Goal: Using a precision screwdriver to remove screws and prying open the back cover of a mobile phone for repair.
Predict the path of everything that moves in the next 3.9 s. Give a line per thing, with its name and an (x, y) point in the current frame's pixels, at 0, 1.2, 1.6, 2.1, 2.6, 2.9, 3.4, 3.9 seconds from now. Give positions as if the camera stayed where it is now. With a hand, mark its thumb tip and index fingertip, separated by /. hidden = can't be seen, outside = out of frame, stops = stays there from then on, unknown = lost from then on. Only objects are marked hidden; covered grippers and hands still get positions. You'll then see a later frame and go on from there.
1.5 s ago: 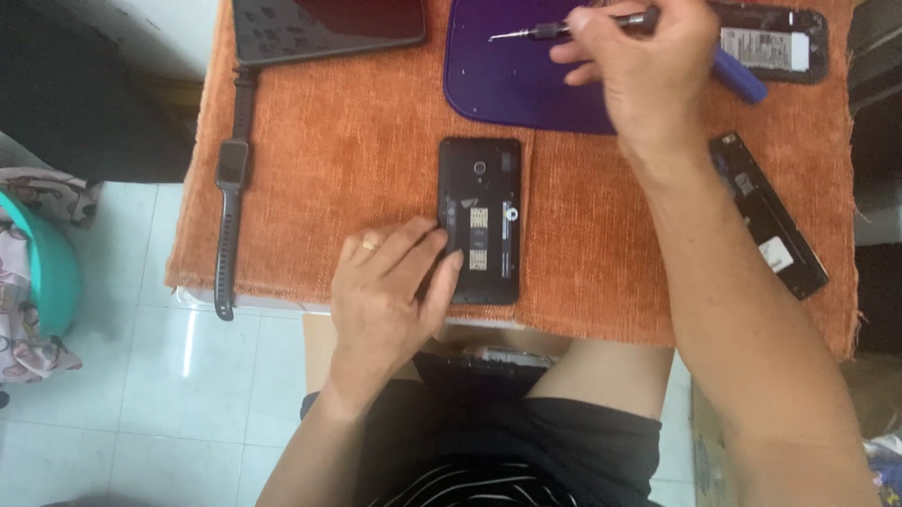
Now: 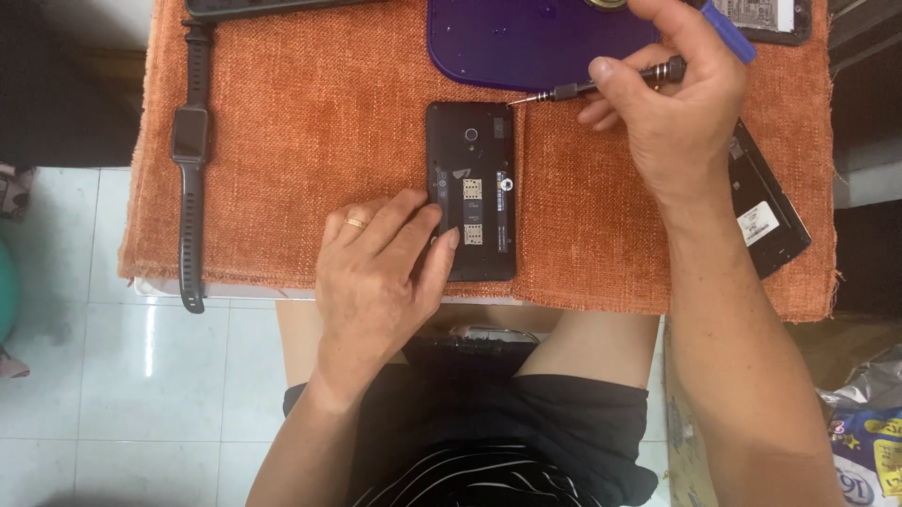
left hand: (454, 225)/(437, 212) (455, 225)/(438, 212) (454, 225)/(436, 213) (455, 225)/(438, 213) (453, 225)/(436, 213) (455, 226)/(438, 213) (473, 179)/(471, 121) (507, 141)/(510, 111)

